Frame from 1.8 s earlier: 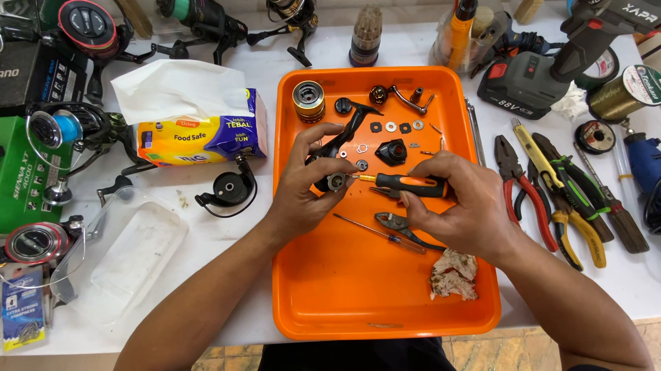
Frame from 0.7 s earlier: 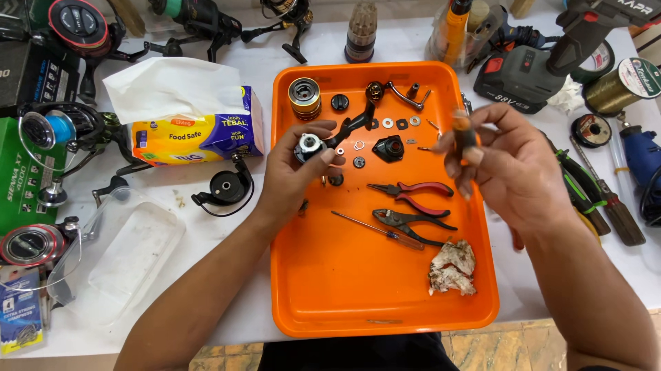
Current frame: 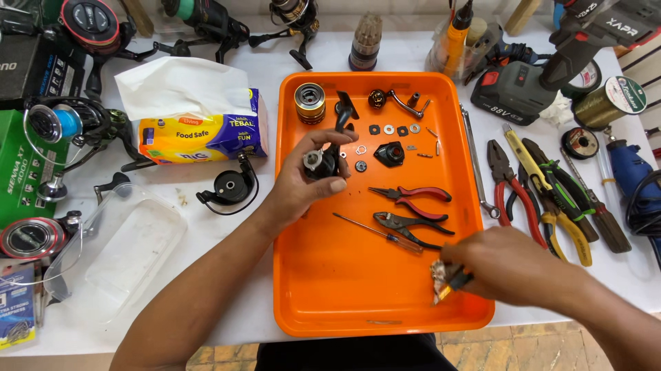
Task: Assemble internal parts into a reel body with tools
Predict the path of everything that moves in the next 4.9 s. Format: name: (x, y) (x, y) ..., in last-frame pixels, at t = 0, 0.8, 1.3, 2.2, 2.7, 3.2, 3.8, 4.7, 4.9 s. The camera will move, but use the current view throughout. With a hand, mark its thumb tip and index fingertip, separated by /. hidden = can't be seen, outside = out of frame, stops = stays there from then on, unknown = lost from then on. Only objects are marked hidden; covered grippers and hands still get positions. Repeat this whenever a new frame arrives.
black fishing reel body: (323, 160) (327, 175) (337, 182) (329, 172) (333, 178) (335, 179) (346, 184) stops
black and orange screwdriver: (456, 281) (386, 191) (374, 193) (367, 177) (384, 183) (387, 186) (406, 208) (381, 207) (383, 207)
crumpled stained tissue: (442, 276) (350, 174) (344, 175) (341, 163) (357, 168) (365, 174) (405, 274) stops
left hand: (345, 181)/(345, 143) (355, 180)/(356, 178) (368, 194)/(356, 176) (361, 179)/(340, 166) (365, 189)/(348, 171) (361, 186)/(349, 172) stops
right hand: (465, 278)/(465, 276) (364, 180)/(349, 158) (349, 181)/(346, 164) (349, 178)/(354, 171) (360, 174)/(361, 164) (366, 182)/(360, 166) (394, 214)/(377, 193) (359, 193)/(359, 183) (360, 196)/(361, 178)

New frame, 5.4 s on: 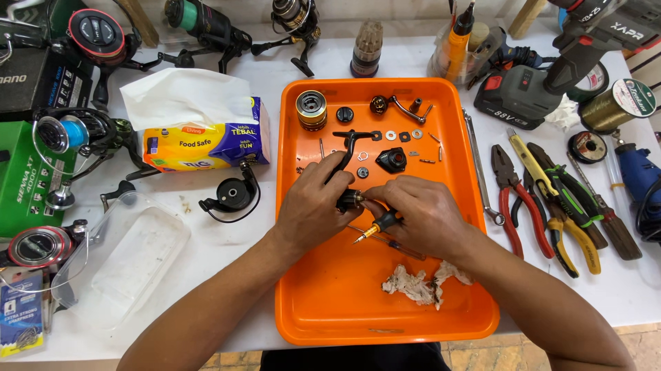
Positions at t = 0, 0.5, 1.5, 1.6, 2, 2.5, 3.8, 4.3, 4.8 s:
black fishing reel body: (347, 195) (348, 195) (304, 169) (287, 158) (273, 151) (278, 153) (319, 181) (318, 181) (299, 162)
black and orange screwdriver: (383, 223) (386, 225) (440, 163) (432, 160) (384, 149) (412, 159) (413, 170) (431, 162) (474, 138)
left hand: (364, 194)/(352, 181) (364, 192)/(351, 181) (334, 186)/(328, 167) (302, 165)/(310, 154) (292, 153)/(296, 144) (299, 155)/(301, 147) (356, 195)/(346, 170) (355, 189)/(345, 170) (330, 162)/(323, 156)
right hand: (367, 200)/(366, 196) (369, 199)/(368, 199) (405, 171)/(396, 167) (397, 172)/(390, 165) (377, 151)/(368, 140) (426, 163)/(414, 151) (402, 188)/(403, 160) (426, 170)/(407, 150) (469, 127)/(459, 134)

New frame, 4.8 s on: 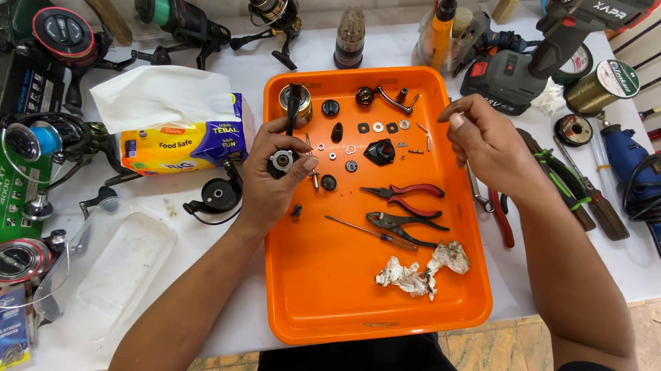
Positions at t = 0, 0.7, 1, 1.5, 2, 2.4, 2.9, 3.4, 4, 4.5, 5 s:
black fishing reel body: (283, 159) (284, 159) (285, 160) (284, 159) (287, 160) (299, 168) (304, 174) (291, 168) (304, 178) (316, 186) (318, 187)
black and orange screwdriver: (461, 126) (448, 127) (434, 137) (421, 139) (407, 142) (394, 144) (362, 169) (359, 173) (368, 183) (377, 178) (376, 190)
left hand: (315, 157)/(308, 151) (316, 159)/(309, 150) (318, 160)/(310, 149) (318, 161)/(309, 150) (320, 161)/(311, 152) (332, 167)/(326, 154) (335, 168)/(331, 164) (324, 165)/(321, 161) (339, 177)/(334, 172) (349, 190)/(339, 175) (345, 184)/(335, 180)
right hand: (455, 115)/(445, 123) (437, 125)/(436, 125) (433, 144)/(436, 142) (440, 128)/(441, 123) (435, 131)/(438, 126) (378, 149)/(376, 138) (348, 174)/(354, 169) (349, 175)/(334, 158) (351, 189)/(336, 179) (372, 186)/(359, 168) (367, 197)/(355, 176)

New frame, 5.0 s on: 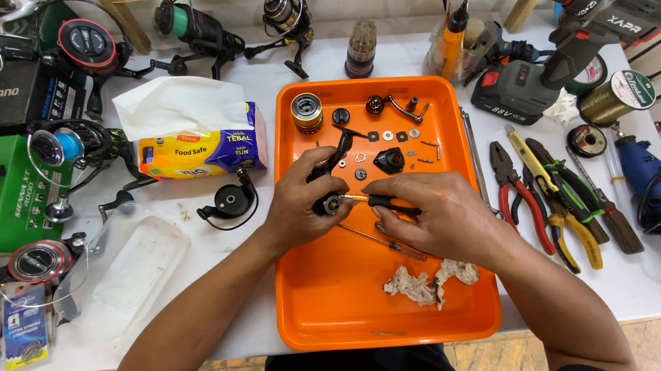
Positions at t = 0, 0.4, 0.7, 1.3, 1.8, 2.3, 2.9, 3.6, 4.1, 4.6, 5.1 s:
black and orange screwdriver: (385, 202) (386, 202) (385, 201) (383, 205) (374, 207) (372, 205) (371, 206) (383, 207) (389, 202) (384, 202) (381, 196)
left hand: (354, 195)/(345, 190) (351, 193)/(343, 190) (351, 191)/(342, 191) (349, 184)/(341, 189) (345, 185)/(339, 191) (345, 184)/(339, 190) (344, 182)/(339, 190) (346, 186)/(339, 193) stops
right hand: (377, 208)/(365, 188) (380, 206)/(366, 190) (378, 206)/(365, 191) (373, 208)/(364, 192) (368, 209)/(356, 197) (368, 208)/(356, 196) (367, 207)/(354, 195) (377, 209)/(353, 199) (378, 203)/(367, 181) (369, 210)/(365, 179) (369, 200)/(367, 164)

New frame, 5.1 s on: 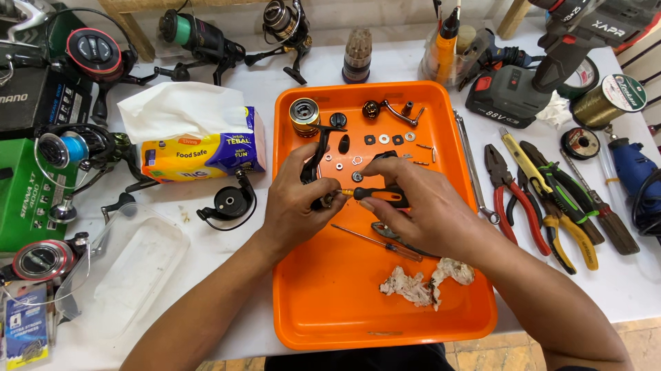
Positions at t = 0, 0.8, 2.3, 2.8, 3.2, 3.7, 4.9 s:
black and orange screwdriver: (375, 195) (375, 191) (370, 200) (370, 204) (368, 204) (369, 204) (368, 209)
right hand: (364, 199)/(361, 164) (375, 189)/(368, 166) (362, 200)/(357, 188) (363, 206)/(346, 196) (360, 203)/(348, 191) (360, 207)/(351, 202) (362, 216)/(351, 206)

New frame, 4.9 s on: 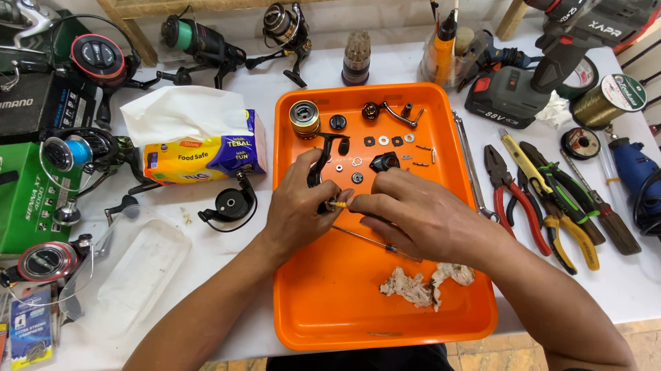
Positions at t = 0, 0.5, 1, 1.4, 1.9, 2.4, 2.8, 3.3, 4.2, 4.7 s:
black and orange screwdriver: (367, 210) (368, 205) (370, 203) (373, 204) (372, 205) (372, 199) (373, 196) (373, 194) (366, 212) (365, 213)
left hand: (346, 189)/(335, 192) (347, 188)/(335, 194) (346, 188)/(333, 192) (343, 181)/(330, 189) (343, 180)/(329, 187) (343, 180)/(328, 186) (344, 180)/(327, 187) (341, 178)/(324, 186) (333, 173)/(321, 185) (331, 176)/(320, 187)
right hand: (361, 216)/(349, 207) (365, 217)/(352, 184) (360, 218)/(356, 171) (367, 202)/(360, 192) (366, 198)/(359, 193) (366, 190)/(363, 188) (369, 180)/(362, 188) (365, 179)/(364, 195) (359, 211)/(352, 203) (358, 216)/(348, 203)

